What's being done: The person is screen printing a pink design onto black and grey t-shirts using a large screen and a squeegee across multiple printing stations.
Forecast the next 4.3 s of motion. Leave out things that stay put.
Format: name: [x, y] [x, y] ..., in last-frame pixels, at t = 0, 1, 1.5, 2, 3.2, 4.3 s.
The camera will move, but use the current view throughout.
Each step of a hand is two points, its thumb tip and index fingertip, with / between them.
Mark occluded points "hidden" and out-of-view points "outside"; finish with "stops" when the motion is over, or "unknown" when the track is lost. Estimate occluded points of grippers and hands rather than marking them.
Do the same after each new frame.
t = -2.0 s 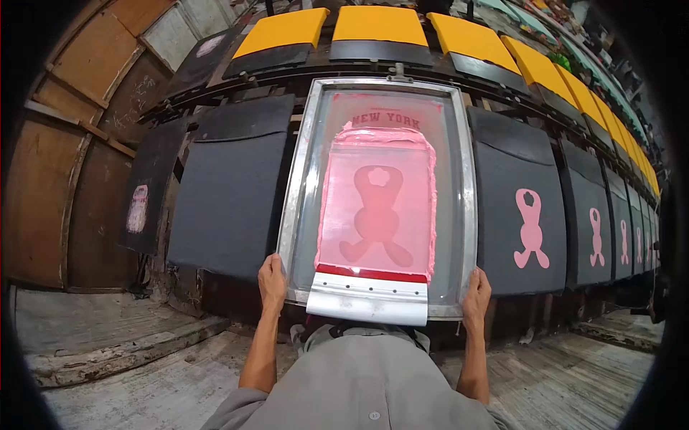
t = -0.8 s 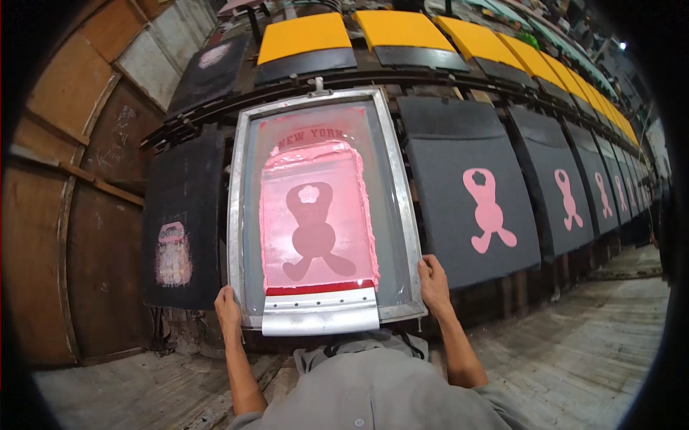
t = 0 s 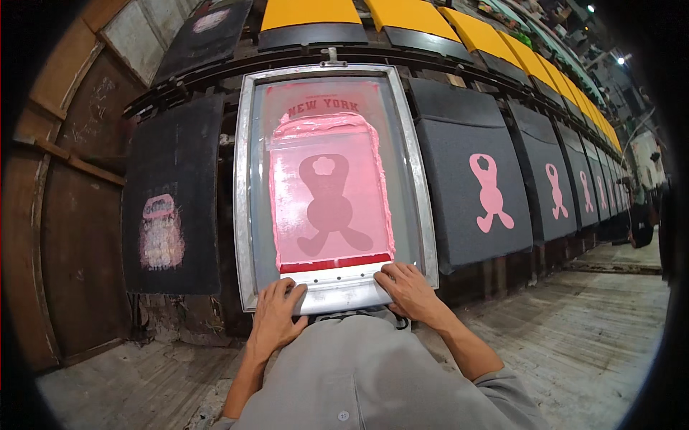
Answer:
metal squeegee with red blade: [339, 288] [332, 197] [324, 143] [323, 132] [335, 231] [339, 288]
left hand: [302, 317]/[302, 288] [275, 216]/[282, 198] [273, 158]/[282, 145] [273, 142]/[279, 131] [279, 246]/[287, 230] [290, 310]/[282, 283]
right hand: [393, 304]/[379, 279] [391, 200]/[378, 186] [373, 145]/[362, 136] [371, 132]/[360, 125] [393, 235]/[379, 221] [401, 286]/[401, 262]

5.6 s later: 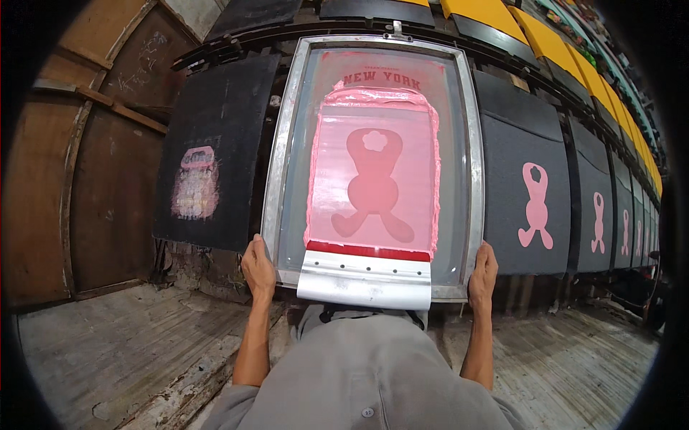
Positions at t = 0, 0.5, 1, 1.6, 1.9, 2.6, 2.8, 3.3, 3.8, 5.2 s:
aluminium-framed printing screen with pink design: [375, 161] [264, 171] [188, 170] [154, 156] [143, 147] [141, 82] [146, 66] [176, 28] outside outside
metal squeegee with red blade: [365, 278] [263, 288] [196, 268] [156, 236] [133, 222] [115, 142] [118, 121] [144, 71] [184, 29] outside
left hand: [255, 236]/[264, 248] [169, 263]/[185, 260] [132, 261]/[145, 255] [115, 236]/[126, 233] [104, 211]/[114, 210] [98, 131]/[107, 132] [102, 115]/[110, 116] [136, 59]/[142, 62] [177, 16]/[181, 21] outside
right hand: [483, 246]/[473, 243] [380, 241]/[380, 234] [266, 204]/[277, 199] [192, 181]/[205, 176] [163, 184]/[176, 181] [142, 111]/[154, 111] [145, 90]/[157, 90] [168, 53]/[176, 55] [211, 21]/[219, 24] outside/[301, 2]

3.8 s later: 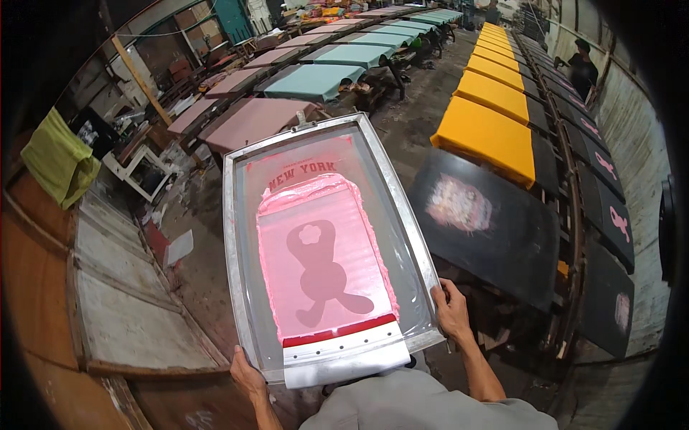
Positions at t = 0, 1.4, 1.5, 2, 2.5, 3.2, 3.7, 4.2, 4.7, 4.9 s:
aluminium-framed printing screen with pink design: [324, 245] [425, 121] [428, 115] [452, 102] [480, 125] [492, 169] stops
metal squeegee with red blade: [344, 354] [375, 143] [380, 135] [408, 106] [422, 106] [431, 138] [436, 136] [433, 141] [440, 127] [444, 127]
left hand: [235, 350]/[246, 349] [342, 109]/[339, 120] [347, 102]/[343, 112] [386, 79]/[384, 87] [432, 81]/[426, 87] [452, 107]/[443, 113] [457, 110]/[449, 116] [455, 117]/[450, 121] [434, 113]/[446, 117] [443, 114]/[453, 118]
right hand: [436, 288]/[437, 282] [442, 166]/[445, 174] [444, 154]/[448, 164] [458, 130]/[460, 137] [444, 143]/[445, 152] [438, 191]/[436, 202] [443, 185]/[442, 195] [440, 189]/[438, 198] [420, 139]/[439, 138] [430, 140]/[445, 141]

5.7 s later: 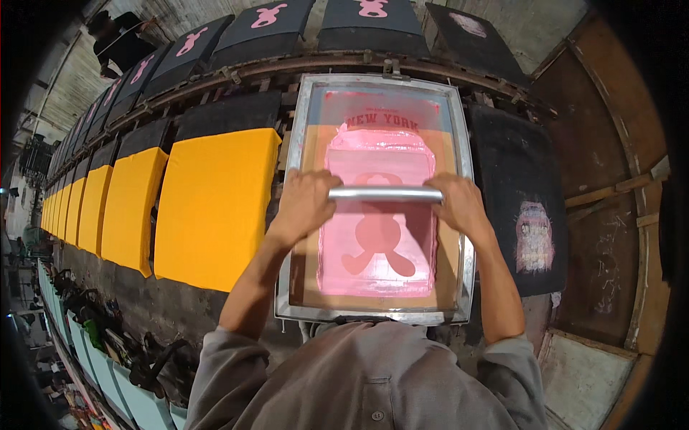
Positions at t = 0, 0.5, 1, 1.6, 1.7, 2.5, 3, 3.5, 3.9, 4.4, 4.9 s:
metal squeegee with red blade: [383, 195] [379, 155] [381, 134] [382, 156] [381, 165] [381, 264] [380, 281] [384, 152] [382, 195] [380, 269] [379, 293]
left hand: [326, 198]/[337, 188] [328, 156]/[337, 145] [327, 139]/[334, 127] [328, 158]/[334, 148] [328, 166]/[334, 157] [327, 261]/[332, 255] [324, 279]/[331, 273] [330, 154]/[337, 146] [327, 191]/[334, 188] [325, 268]/[332, 260] [324, 292]/[333, 285]
right hand: [437, 206]/[428, 187] [430, 163]/[420, 150] [433, 147]/[425, 133] [432, 162]/[419, 153] [434, 173]/[422, 162] [423, 273]/[422, 255] [430, 285]/[417, 269] [431, 158]/[419, 149] [436, 203]/[423, 188] [431, 277]/[423, 260] [432, 301]/[418, 282]

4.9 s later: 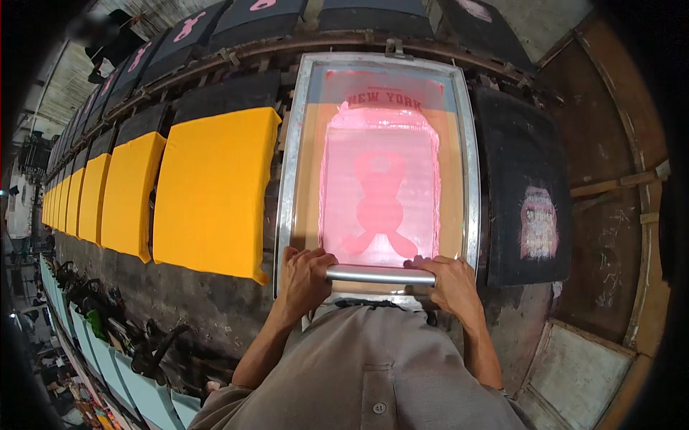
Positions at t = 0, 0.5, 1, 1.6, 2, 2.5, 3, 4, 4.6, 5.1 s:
aluminium-framed printing screen with pink design: [381, 174] [381, 174] [381, 174] [381, 174] [381, 174] [381, 174] [380, 174] [380, 174] [355, 174] [218, 245]
metal squeegee with red blade: [380, 275] [382, 129] [382, 169] [379, 256] [377, 276] [375, 287] [376, 287] [375, 286] [350, 299] [265, 344]
left hand: [324, 274]/[333, 267] [326, 135]/[334, 124] [324, 166]/[333, 161] [322, 254]/[331, 244] [322, 279]/[331, 265] [324, 299]/[333, 277] [277, 251]/[281, 254] [273, 248]/[279, 256] [244, 266]/[254, 270] [189, 353]/[198, 347]
right hand: [434, 285]/[421, 265] [433, 141]/[422, 129] [439, 177]/[425, 162] [435, 263]/[424, 246] [436, 286]/[423, 263] [430, 303]/[423, 278] [477, 256]/[475, 253] [478, 254]/[471, 255] [463, 260]/[459, 255] [322, 271]/[324, 260]

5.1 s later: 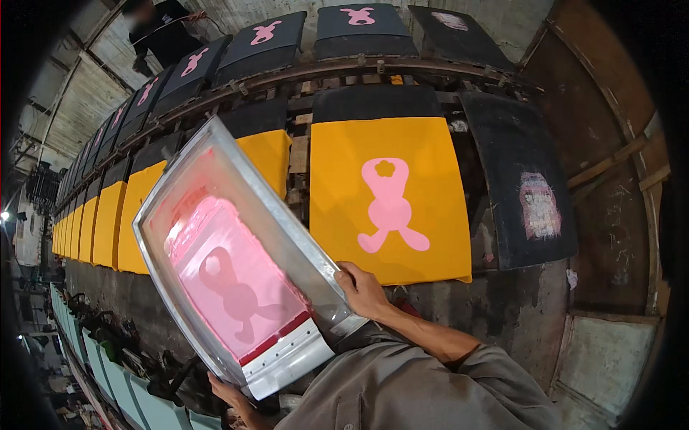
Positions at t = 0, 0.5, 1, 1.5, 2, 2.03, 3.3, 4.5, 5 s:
aluminium-framed printing screen with pink design: [237, 260] [223, 293] [225, 278] [222, 232] [230, 223] [232, 223] [245, 195] [174, 218] [121, 255]
metal squeegee with red blade: [286, 357] [290, 374] [290, 364] [254, 326] [233, 316] [234, 316] [237, 287] [192, 285] [145, 296]
left hand: [208, 372]/[217, 367] [224, 402]/[234, 397] [216, 394]/[224, 387] [180, 331]/[187, 325] [165, 290]/[171, 286] [166, 288]/[171, 284] [176, 260]/[179, 258] [140, 287]/[143, 287] [119, 323]/[123, 326]
right hand: [339, 272]/[340, 264] [313, 286]/[316, 276] [322, 274]/[324, 264] [310, 258]/[318, 251] [311, 286]/[322, 281] [313, 286]/[324, 281] [318, 255]/[326, 253] [251, 222]/[255, 226] [156, 224]/[164, 227]

